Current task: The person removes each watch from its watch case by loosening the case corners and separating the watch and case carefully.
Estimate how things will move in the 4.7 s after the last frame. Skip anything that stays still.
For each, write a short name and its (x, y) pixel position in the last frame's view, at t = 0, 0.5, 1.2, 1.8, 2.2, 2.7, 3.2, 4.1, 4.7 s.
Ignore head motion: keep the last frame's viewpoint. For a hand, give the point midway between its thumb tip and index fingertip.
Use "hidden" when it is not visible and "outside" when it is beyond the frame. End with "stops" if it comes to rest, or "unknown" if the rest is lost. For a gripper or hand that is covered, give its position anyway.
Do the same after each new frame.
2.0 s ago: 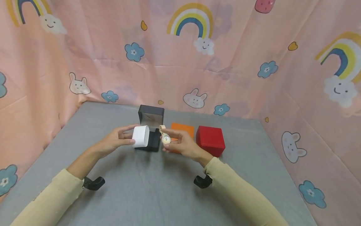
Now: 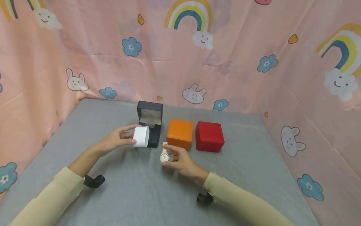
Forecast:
cream wristwatch: (164, 156) (160, 168) (161, 170) stops
white watch cushion: (141, 137) (141, 137) (140, 137) (142, 136) (143, 135) (144, 133) (145, 131) stops
left hand: (144, 133) (144, 133) (144, 133) (145, 132) (147, 132) (147, 129) (148, 128) stops
right hand: (167, 155) (164, 165) (164, 166) (166, 164) (169, 160) (173, 155) (177, 152) (181, 151) (181, 150)

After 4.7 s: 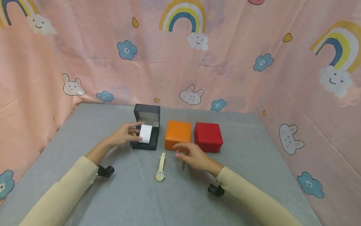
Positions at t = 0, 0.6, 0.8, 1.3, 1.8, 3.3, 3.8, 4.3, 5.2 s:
left hand: (148, 130) (148, 132) (149, 132) (149, 132) (149, 131) (174, 129) (180, 131) stops
right hand: (180, 152) (178, 152) (178, 151) (179, 149) (180, 147) (197, 147) (193, 146) (190, 145) (190, 142)

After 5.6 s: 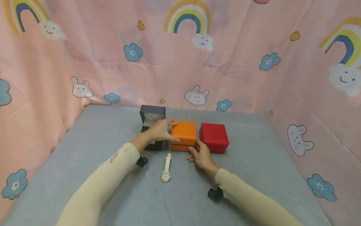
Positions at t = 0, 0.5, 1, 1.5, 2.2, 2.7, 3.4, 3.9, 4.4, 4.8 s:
left hand: (185, 131) (185, 130) (185, 128) (185, 125) (186, 120) (184, 116) (182, 113) (179, 120) (178, 124) (181, 129)

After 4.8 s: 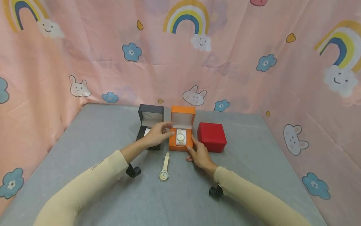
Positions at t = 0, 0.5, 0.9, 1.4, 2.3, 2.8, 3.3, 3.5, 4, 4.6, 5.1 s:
left hand: (180, 128) (184, 134) (185, 136) (186, 136) (184, 135) (185, 136) (186, 136) (186, 136) (186, 135) stops

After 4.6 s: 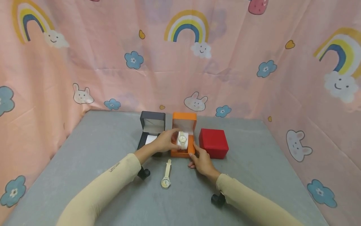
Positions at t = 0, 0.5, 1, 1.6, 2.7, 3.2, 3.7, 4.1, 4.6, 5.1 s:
left hand: (187, 138) (186, 139) (183, 138) (182, 138) (179, 139) (182, 141) stops
right hand: (196, 148) (196, 148) (196, 147) (196, 146) (196, 145) (196, 142) (194, 139) (189, 142) (185, 144) (183, 145)

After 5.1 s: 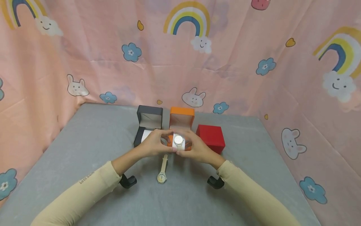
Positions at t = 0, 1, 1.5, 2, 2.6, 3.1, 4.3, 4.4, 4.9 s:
white watch cushion: (179, 142) (176, 141) (176, 139) (178, 138) (177, 138) (176, 137) (174, 137) stops

